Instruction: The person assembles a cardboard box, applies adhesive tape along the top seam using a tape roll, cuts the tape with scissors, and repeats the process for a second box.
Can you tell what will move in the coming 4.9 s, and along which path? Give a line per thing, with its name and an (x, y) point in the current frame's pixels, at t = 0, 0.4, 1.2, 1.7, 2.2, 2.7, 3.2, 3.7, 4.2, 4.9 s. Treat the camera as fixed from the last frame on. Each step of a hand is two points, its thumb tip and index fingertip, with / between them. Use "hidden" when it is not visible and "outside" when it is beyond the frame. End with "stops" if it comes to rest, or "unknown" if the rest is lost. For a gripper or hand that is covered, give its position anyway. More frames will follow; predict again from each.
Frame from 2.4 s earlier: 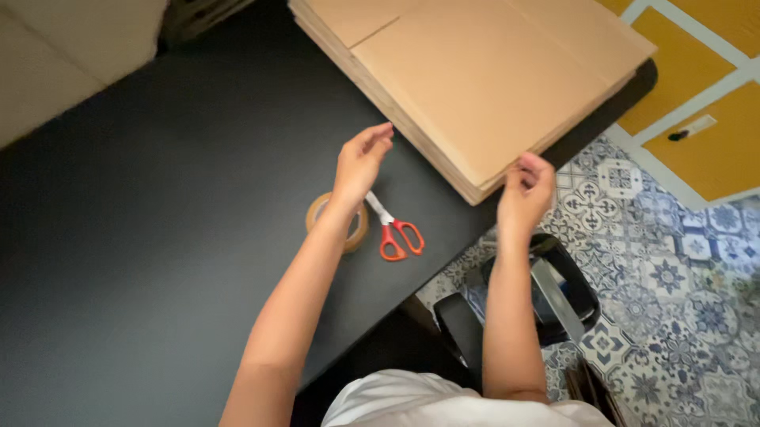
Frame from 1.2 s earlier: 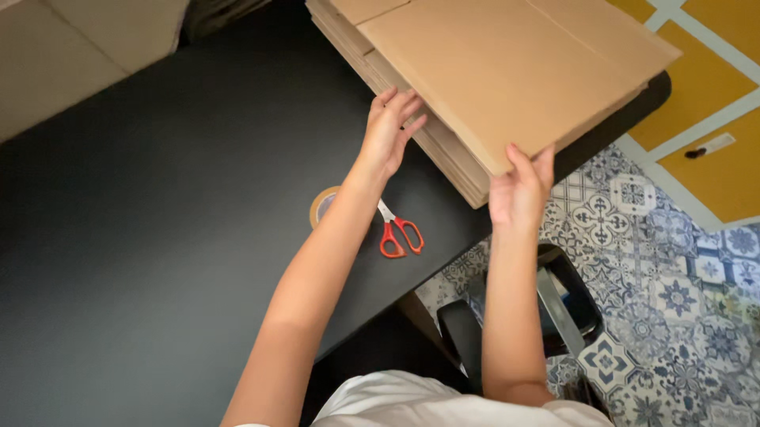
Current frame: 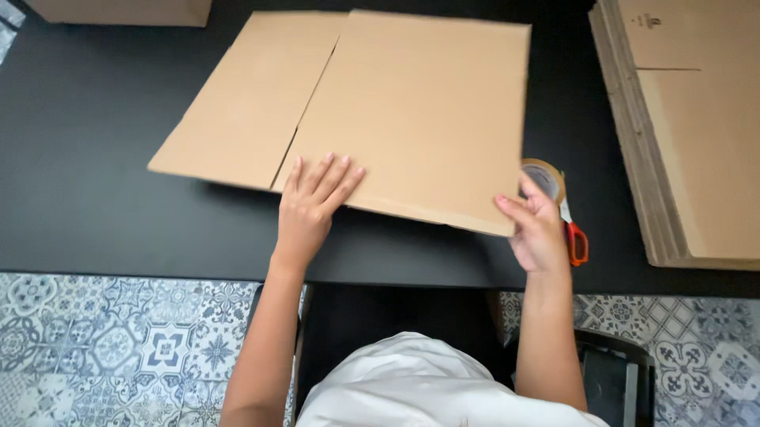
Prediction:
brown cardboard box: (362, 119) (328, 137) (340, 142) (340, 140) (340, 139) (318, 135) (324, 130) (353, 129) (414, 142) (392, 145)
left hand: (342, 190)/(366, 171) (329, 223)/(351, 203) (336, 241)/(309, 186) (270, 247)/(182, 192) (255, 241)/(169, 188) (238, 207)/(126, 169) (249, 211)/(133, 161) (280, 238)/(217, 202) (313, 236)/(277, 206) (298, 257)/(311, 194)
right hand: (500, 199)/(509, 159) (416, 238)/(385, 207) (431, 254)/(428, 210) (434, 250)/(445, 203) (438, 248)/(449, 201) (447, 242)/(457, 194) (488, 219)/(492, 178) (451, 175)/(464, 113) (467, 185)/(543, 143) (494, 153)/(531, 151)

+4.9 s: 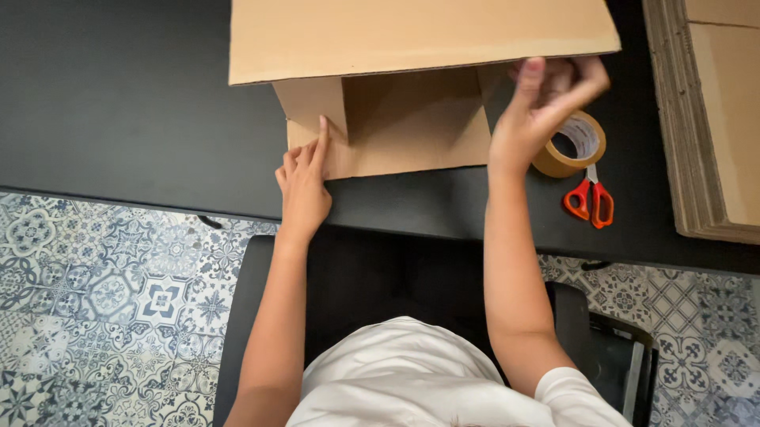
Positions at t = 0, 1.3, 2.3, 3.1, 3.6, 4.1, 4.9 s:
brown cardboard box: (416, 65) (383, 52) (361, 23) (395, 31) (387, 50) (390, 37) (411, 60)
left hand: (303, 194)/(321, 121) (302, 151)/(310, 86) (334, 137)/(350, 101) (211, 44)/(202, 8) (182, 122)/(194, 91) (199, 87)/(287, 85) (265, 66)/(234, 3)
right hand: (536, 65)/(578, 65) (526, 32)/outside (429, 24)/outside (461, 146)/(450, 141) (494, 186)/(494, 172) (577, 147)/(587, 46) (546, 111)/(543, 71)

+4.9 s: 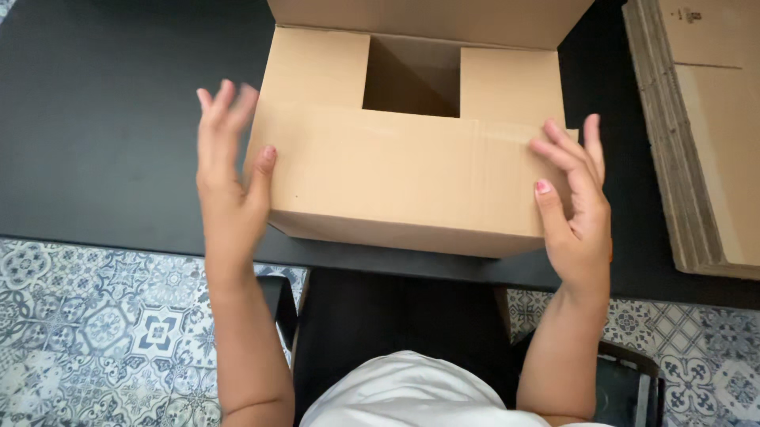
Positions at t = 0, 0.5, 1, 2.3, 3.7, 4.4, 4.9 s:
roll of tan packing tape: (571, 183) (571, 183) (571, 183) (571, 183) (617, 140) (489, 95) (478, 95)
left hand: (266, 145)/(236, 88) (445, 226)/(449, 164) (445, 233)/(446, 172) (442, 177)/(425, 108) (438, 177)/(425, 104) (428, 177)/(409, 105) (421, 103)/(406, 48)
right hand: (544, 182)/(539, 143) (546, 173)/(533, 142) (532, 21)/outside (467, 154)/(463, 113) (643, 164)/(639, 180) (532, 86)/(547, 76) (524, 92)/(527, 70)

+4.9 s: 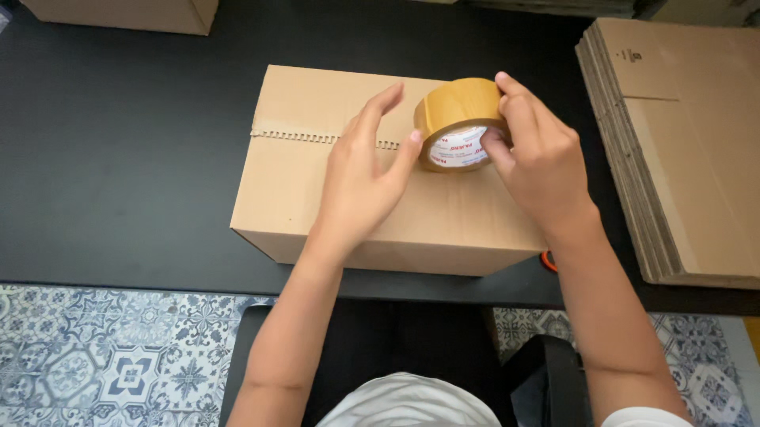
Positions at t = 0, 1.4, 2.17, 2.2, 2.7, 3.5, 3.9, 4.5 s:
roll of tan packing tape: (461, 125) (436, 127) (428, 125) (428, 125) (413, 120) (430, 119) (430, 116) (436, 121)
left hand: (414, 134)/(398, 86) (396, 109)/(383, 80) (388, 113)/(392, 119) (387, 112)/(392, 120) (362, 113)/(344, 140) (342, 110)/(359, 129) (378, 115)/(377, 130) (379, 114)/(383, 134)
right hand: (501, 122)/(503, 104) (477, 104)/(467, 126) (461, 103)/(451, 126) (461, 101)/(452, 125) (441, 153)/(408, 87) (460, 139)/(443, 88) (453, 135)/(438, 85) (450, 140)/(457, 96)

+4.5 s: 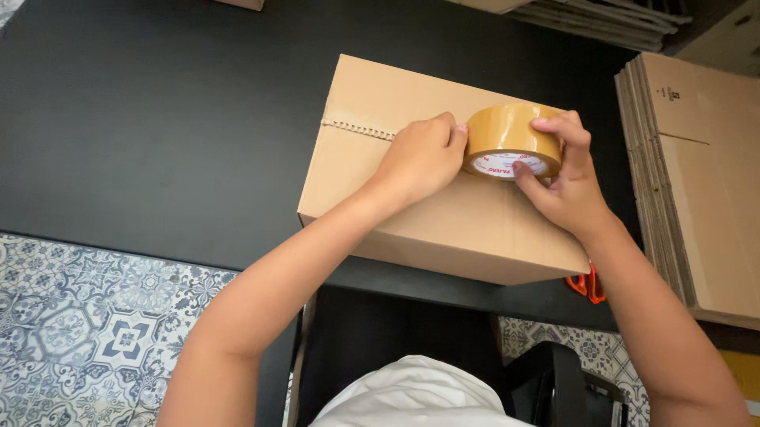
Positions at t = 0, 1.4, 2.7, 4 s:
brown cardboard box: (449, 172) (449, 172) (449, 172) (431, 161)
roll of tan packing tape: (513, 142) (448, 123) (400, 113) (401, 115)
left hand: (462, 129)/(455, 146) (300, 96)/(299, 121) (270, 118)/(265, 140) (304, 131)/(287, 96)
right hand: (519, 161)/(541, 123) (472, 152)/(464, 80) (421, 135)/(412, 69) (423, 140)/(419, 70)

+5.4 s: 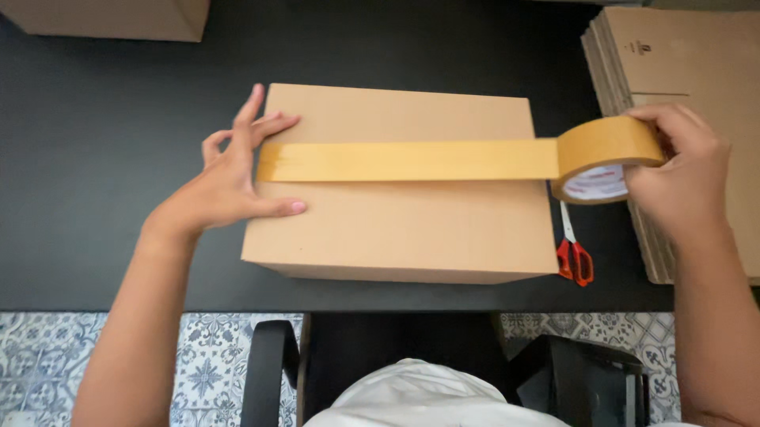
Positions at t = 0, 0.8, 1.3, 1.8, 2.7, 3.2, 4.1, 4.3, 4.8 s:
brown cardboard box: (399, 184) (398, 184) (398, 186) (390, 181) (432, 133) (428, 166) stops
roll of tan packing tape: (606, 160) (589, 183) (580, 187) (570, 209) (445, 269) (437, 272) (434, 278) (437, 289) (443, 304)
red-handled scissors: (571, 249) (571, 249) (571, 249) (571, 249) (571, 249) (576, 242) (620, 214) (582, 269) (513, 256)
left hand: (304, 212)/(262, 87) (304, 209)/(277, 88) (305, 213)/(283, 96) (407, 189)/(352, 125) (389, 260)/(461, 222) (451, 300)/(422, 267) (445, 283)/(443, 274) (444, 286)/(405, 247) (455, 297)/(428, 259)
right hand: (644, 167)/(621, 122) (607, 178)/(598, 149) (589, 182)/(588, 161) (586, 214)/(586, 191) (454, 309)/(478, 271) (577, 272)/(594, 265) (615, 251)/(613, 236) (605, 324)/(577, 253) (539, 275)/(524, 259)

